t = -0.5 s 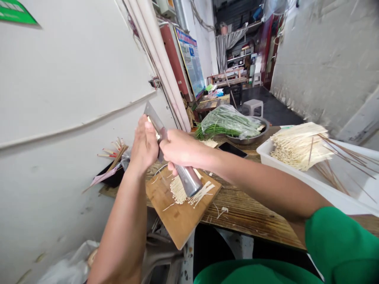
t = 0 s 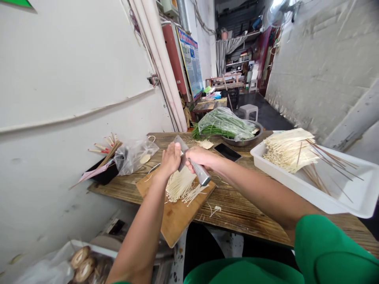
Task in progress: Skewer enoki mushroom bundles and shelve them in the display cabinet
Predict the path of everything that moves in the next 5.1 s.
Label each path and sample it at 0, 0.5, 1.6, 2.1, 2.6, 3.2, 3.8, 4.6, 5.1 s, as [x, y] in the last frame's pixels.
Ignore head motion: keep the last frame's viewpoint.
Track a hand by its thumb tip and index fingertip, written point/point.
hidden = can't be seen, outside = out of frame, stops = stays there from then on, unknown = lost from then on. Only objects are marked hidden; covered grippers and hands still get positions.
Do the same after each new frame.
steel cleaver: [189, 159] [192, 166] [180, 169] [170, 165] [217, 176] [218, 172] [222, 173] stops
flat enoki mushroom bundle: [179, 162] [182, 170] [169, 169] [140, 174] [165, 197] [202, 233] [212, 224] hidden hidden
right hand: [186, 159]/[184, 160] [189, 167]/[188, 168] [180, 172]/[179, 173] [171, 167]/[170, 171] [222, 190]/[224, 184] [221, 182]/[222, 179] [298, 198]/[294, 199] stops

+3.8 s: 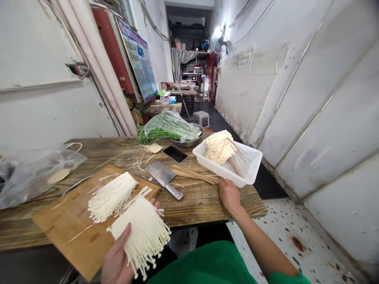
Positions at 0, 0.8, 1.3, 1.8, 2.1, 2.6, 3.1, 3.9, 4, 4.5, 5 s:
flat enoki mushroom bundle: [141, 233] hidden hidden [139, 217] [121, 227] [137, 228] [155, 224] [148, 228] stops
bamboo skewer: hidden [207, 175] [206, 175] [237, 190] [223, 185] [215, 194] [195, 202] [192, 206] [192, 206] [193, 205] [197, 206]
right hand: [222, 185]/[220, 187] [223, 185]/[222, 187] [224, 185]/[222, 188] [253, 201]/[252, 202] [236, 193]/[235, 198] [233, 208]/[223, 197] [211, 203]/[198, 201] [212, 208]/[198, 206] [212, 208]/[198, 206] [213, 208]/[199, 205] [216, 210]/[201, 207]

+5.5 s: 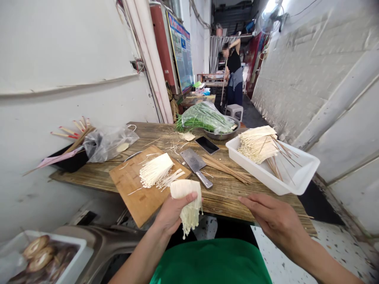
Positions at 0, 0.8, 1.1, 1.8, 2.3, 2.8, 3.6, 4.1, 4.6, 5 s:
flat enoki mushroom bundle: [187, 204] [194, 205] [194, 206] [196, 206] [198, 207] [203, 207] [208, 208] [211, 207] [212, 210] [212, 211]
left hand: [198, 194]/[197, 192] [204, 196]/[203, 188] [205, 199]/[204, 189] [208, 199]/[207, 191] [210, 201]/[209, 193] [215, 202]/[214, 193] [218, 201]/[219, 194] [221, 199]/[221, 192] [216, 201]/[221, 197] [218, 202]/[223, 199]
right hand: [254, 206]/[239, 201] [249, 211]/[232, 201] [248, 210]/[232, 202] [248, 211]/[231, 201] [249, 209]/[233, 200] [249, 210]/[233, 202] [253, 207]/[236, 202] [251, 203]/[236, 199] [253, 206]/[238, 203] [250, 205]/[238, 203]

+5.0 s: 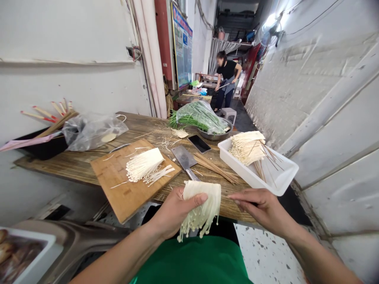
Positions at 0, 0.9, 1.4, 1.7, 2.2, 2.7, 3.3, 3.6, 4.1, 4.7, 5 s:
flat enoki mushroom bundle: [201, 206] [205, 204] [208, 206] [212, 198] [198, 158] [190, 177] [193, 180] stops
bamboo skewer: [229, 197] [229, 197] [230, 192] [233, 189] [214, 167] hidden hidden hidden hidden hidden hidden
left hand: [208, 197]/[212, 195] [206, 194]/[213, 196] [211, 196]/[218, 197] [207, 197]/[212, 188] [181, 172]/[178, 163] [177, 180]/[181, 177] [181, 183]/[182, 181] [176, 183]/[179, 179] stops
right hand: [237, 201]/[225, 200] [232, 201]/[224, 200] [227, 198]/[220, 201] [231, 196]/[224, 202] [212, 169]/[206, 165] [196, 195]/[191, 188] [199, 201]/[192, 191] [201, 200]/[192, 191] [198, 199]/[191, 192] stops

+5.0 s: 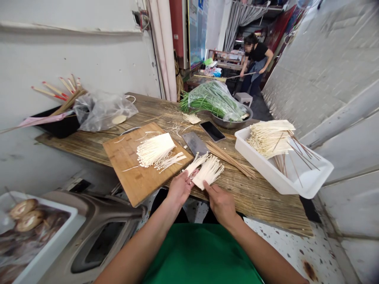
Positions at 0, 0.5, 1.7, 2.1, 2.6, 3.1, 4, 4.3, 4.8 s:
flat enoki mushroom bundle: [208, 171] [208, 170] [206, 166] [220, 150] [222, 161] [215, 162] [212, 170] [213, 170] [209, 167]
left hand: [189, 172]/[192, 169] [191, 172]/[193, 171] [192, 166]/[197, 164] [209, 146]/[208, 134] [227, 144]/[220, 151] [220, 146]/[217, 150] [211, 152]/[209, 152] [211, 153]/[210, 152] [207, 153]/[208, 152]
right hand: [211, 191]/[204, 182] [209, 190]/[203, 181] [214, 185]/[206, 175] [240, 156]/[231, 155] [235, 156]/[230, 147] [217, 149]/[215, 146] [212, 154]/[214, 156] [212, 155]/[214, 157] [208, 154]/[210, 155]

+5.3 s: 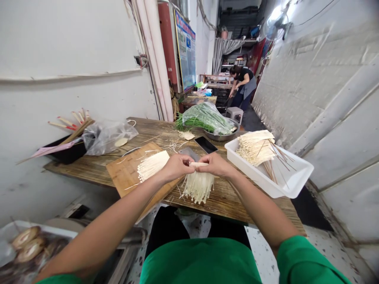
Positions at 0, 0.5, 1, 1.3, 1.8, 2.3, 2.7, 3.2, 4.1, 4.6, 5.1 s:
flat enoki mushroom bundle: [198, 182] [198, 185] [197, 191] [206, 187] [225, 175] [212, 173] [196, 169] [203, 168] [209, 177] stops
bamboo skewer: hidden hidden hidden hidden hidden hidden [213, 168] [199, 182] [204, 194] stops
small strip of enoki mushrooms: hidden hidden hidden [181, 181] [161, 184] [169, 179] stops
left hand: [194, 169]/[195, 168] [193, 173]/[195, 172] [192, 177]/[194, 176] [185, 170]/[186, 171] [174, 177]/[177, 176] [193, 164]/[194, 157] [198, 166]/[199, 167] [190, 163]/[195, 164] [203, 180]/[204, 176] [199, 179]/[201, 176] [199, 178]/[200, 176]
right hand: [196, 170]/[201, 171] [195, 172]/[199, 174] [196, 178]/[199, 178] [203, 174]/[206, 175] [223, 164]/[226, 167] [212, 160]/[214, 161] [210, 172]/[206, 170] [197, 188]/[190, 190] [208, 206]/[203, 193] stops

